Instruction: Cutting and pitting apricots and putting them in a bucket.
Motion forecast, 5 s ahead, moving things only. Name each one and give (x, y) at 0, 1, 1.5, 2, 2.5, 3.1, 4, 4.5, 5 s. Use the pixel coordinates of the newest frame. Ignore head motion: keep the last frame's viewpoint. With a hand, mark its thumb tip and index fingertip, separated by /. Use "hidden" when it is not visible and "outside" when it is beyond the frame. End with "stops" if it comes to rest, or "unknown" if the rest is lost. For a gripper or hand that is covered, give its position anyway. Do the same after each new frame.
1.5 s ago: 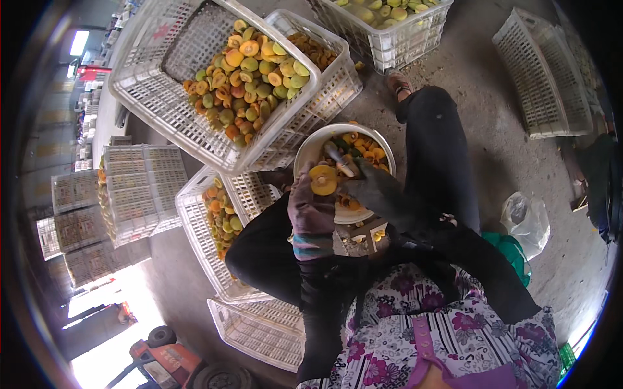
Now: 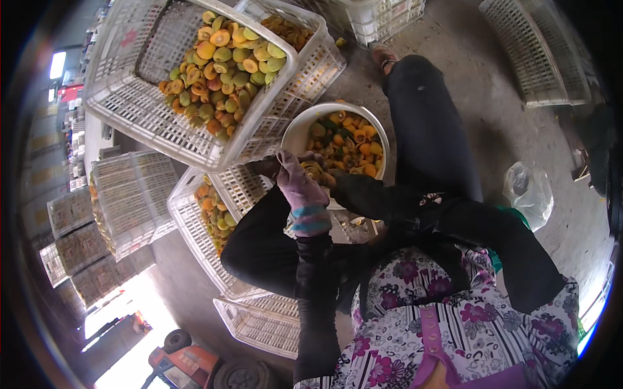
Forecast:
wooden-handled pitting knife: (326, 177) (323, 189) (337, 172) (359, 174) (352, 165) (328, 184) (326, 183) (327, 182) (323, 187)
yellow apricot half: (311, 171) (307, 180) (254, 182) hidden hidden hidden hidden hidden hidden
yellow-green apricot half: hidden hidden hidden hidden (247, 100) (306, 185) (305, 176) (310, 176) (306, 179)
left hand: (283, 151)/(310, 153) (280, 158)/(296, 163) (243, 181)/(246, 170) (240, 74)/(242, 73) (238, 99)/(250, 89) (276, 174)/(300, 162) (281, 168)/(302, 163) (298, 167)/(300, 157) (289, 160)/(307, 162)
right hand: (329, 191)/(332, 183) (338, 194)/(329, 190) (354, 189)/(350, 172) (366, 185)/(365, 171) (361, 181)/(358, 163) (343, 201)/(330, 171) (342, 204)/(347, 201) (351, 207)/(342, 207) (338, 206)/(333, 213)

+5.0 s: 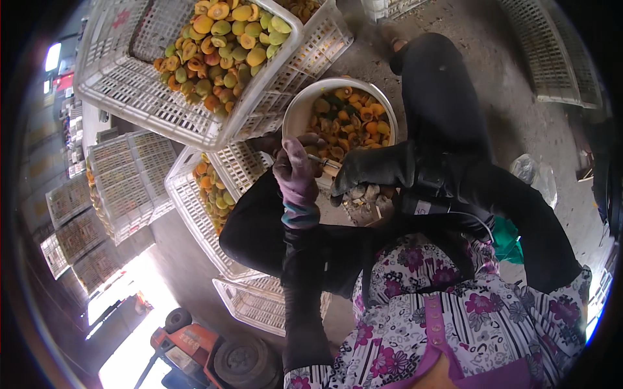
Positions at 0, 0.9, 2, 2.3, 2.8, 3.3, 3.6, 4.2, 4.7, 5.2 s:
wooden-handled pitting knife: (329, 167) (330, 170) (357, 162) (338, 128) (347, 144) (350, 154) (345, 161) (347, 156) (346, 156) (342, 163)
yellow-green apricot half: hidden hidden hidden (250, 92) (313, 153) (324, 160) (321, 158) (329, 157) (322, 153) (320, 153)
left hand: (294, 138)/(313, 139) (284, 125)/(312, 125) (246, 82)/(241, 82) (242, 91)/(249, 82) (285, 143)/(309, 128) (330, 159)/(315, 135) (294, 151)/(313, 135) (303, 150)/(323, 137) (296, 151)/(312, 133) (296, 158)/(314, 135)
right hand: (346, 188)/(339, 196) (347, 185)/(335, 170) (369, 165)/(371, 155) (353, 147)/(354, 124) (358, 168)/(362, 137) (359, 172)/(361, 145) (356, 181)/(363, 165) (353, 170)/(359, 148) (351, 176)/(357, 156) (348, 189)/(352, 198)

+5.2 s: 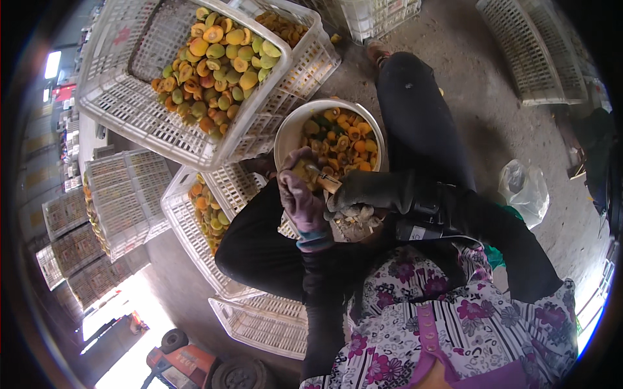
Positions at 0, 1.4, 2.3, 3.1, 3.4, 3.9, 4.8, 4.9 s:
wooden-handled pitting knife: (327, 182) (351, 182) (321, 177) (324, 186) (321, 186) (322, 180) (349, 168) (350, 175)
orange apricot half: hidden hidden (293, 174) (306, 177) (297, 172) (303, 164) (203, 204) hidden
left hand: (284, 179)/(300, 156) (218, 120)/(214, 111) (259, 158)/(296, 154) (286, 151)/(307, 157) (272, 152)/(293, 146) (272, 149)/(299, 149) (200, 200)/(207, 174) (189, 183)/(197, 158)
right hand: (334, 206)/(339, 215) (364, 190)/(366, 182) (332, 189)/(328, 166) (337, 210)/(340, 214) (334, 209)/(339, 210) (329, 200)/(334, 197) (366, 179)/(365, 174) (368, 179)/(367, 173)

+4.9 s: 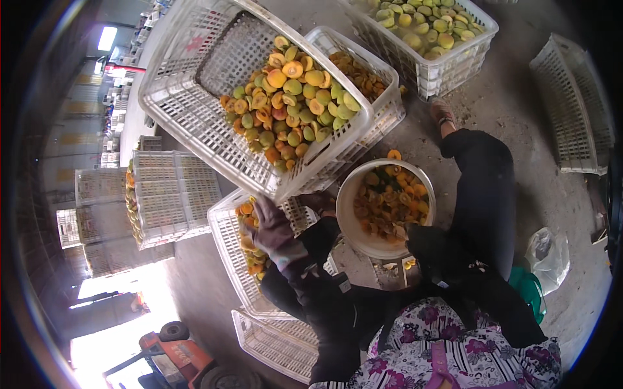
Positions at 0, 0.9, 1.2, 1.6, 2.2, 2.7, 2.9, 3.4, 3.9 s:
wooden-handled pitting knife: (399, 231) (378, 229) (379, 235) (379, 236) (382, 238) (370, 256) (373, 243) (393, 221) (353, 236)
yellow-green apricot half: hidden (349, 222) (356, 229) (358, 233) (370, 232) (365, 228) (363, 227) hidden hidden
left hand: (251, 213)/(260, 190) (337, 223)/(346, 201) (343, 229)/(348, 212) (338, 223)/(356, 214) (360, 223)/(369, 215) (342, 228)/(360, 230) (341, 206)/(358, 212) (275, 232)/(287, 214) (338, 214)/(350, 215)
right hand: (415, 238)/(414, 232) (386, 244)/(388, 221) (390, 252)/(392, 233) (389, 252)/(392, 239) (388, 257)/(385, 254) (373, 278)/(373, 282) (375, 267)/(377, 261) (393, 230)/(393, 219) (502, 161)/(502, 156)

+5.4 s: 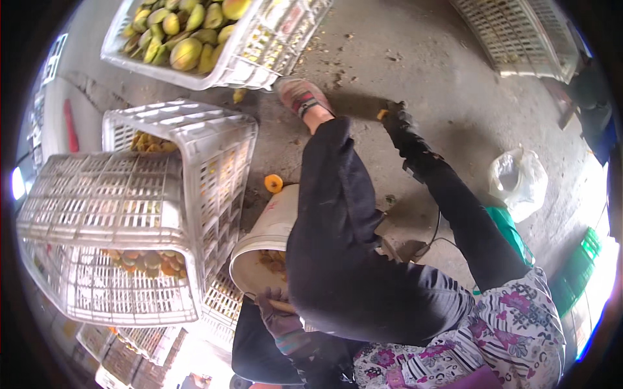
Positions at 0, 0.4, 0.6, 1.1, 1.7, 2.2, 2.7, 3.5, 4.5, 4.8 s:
wooden-handled pitting knife: (279, 305) (277, 319) (273, 326) (261, 339) (289, 294) (267, 318) (255, 325) (291, 335) (296, 309) (288, 306)
handful of apricot pieces: (384, 115) (371, 63) (206, 112) hidden hidden hidden hidden hidden hidden hidden
orange apricot half: (274, 183) (274, 183) (274, 183) (274, 183) (260, 233) (248, 293) (259, 301) (271, 311) hidden hidden
left hand: (259, 298)/(267, 292) (250, 315)/(259, 306) (244, 325)/(253, 309) (235, 345)/(246, 325) (286, 288)/(295, 281) (240, 316)/(246, 296) (271, 315)/(254, 301) (250, 320)/(259, 302) (251, 311)/(262, 307) (247, 309)/(255, 304)
right hand: (382, 116)/(387, 111) (362, 74)/(364, 69) (243, 145)/(215, 85) (243, 215)/(246, 206) (281, 149)/(275, 135) (256, 301)/(230, 274) (278, 327)/(265, 322) (313, 340)/(301, 332) (315, 323)/(317, 319) (302, 311)/(309, 309)

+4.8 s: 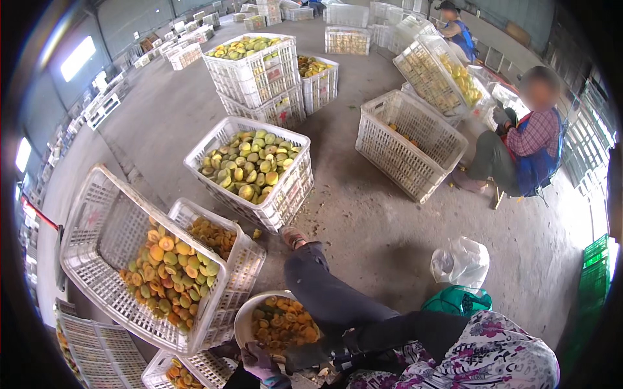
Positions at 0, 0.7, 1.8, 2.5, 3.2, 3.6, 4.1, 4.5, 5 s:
wooden-handled pitting knife: (278, 358) (284, 349) (284, 332) (284, 327) (285, 350) (285, 352) (280, 353) (279, 328) (285, 350)
orange apricot half: hidden hidden hidden (241, 348) (271, 355) (271, 350) (268, 349) (261, 358) (269, 354)
left hand: (246, 344)/(253, 343) (241, 334)/(253, 325) (156, 250)/(148, 245) (223, 350)/(228, 337) (249, 353)/(261, 341) (261, 341)/(264, 339) (246, 341)/(256, 338) (244, 353)/(259, 348) (243, 351)/(260, 340)
right hand: (290, 363)/(295, 364) (302, 363)/(298, 361) (296, 338)/(295, 326) (300, 339)/(294, 324) (298, 350)/(288, 343) (298, 360)/(296, 349) (293, 361)/(291, 356) (286, 340)/(285, 330) (298, 352)/(294, 343)

